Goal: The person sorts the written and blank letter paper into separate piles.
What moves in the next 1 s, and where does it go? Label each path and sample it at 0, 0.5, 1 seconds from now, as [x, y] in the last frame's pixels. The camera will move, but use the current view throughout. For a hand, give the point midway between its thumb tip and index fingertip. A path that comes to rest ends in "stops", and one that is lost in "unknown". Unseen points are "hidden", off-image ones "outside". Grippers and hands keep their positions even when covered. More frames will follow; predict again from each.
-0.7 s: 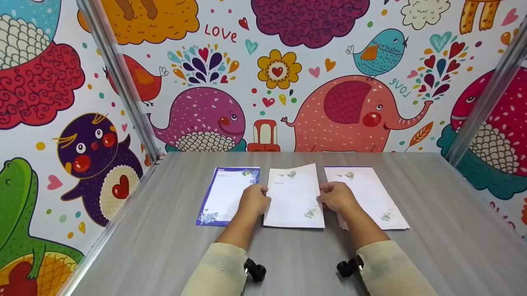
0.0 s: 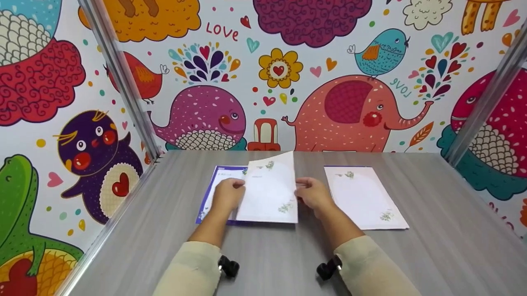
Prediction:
white letter paper with floral corners: [269, 190] [239, 195] hidden
left hand: [244, 188] [212, 190] unknown
right hand: [295, 190] [266, 193] unknown

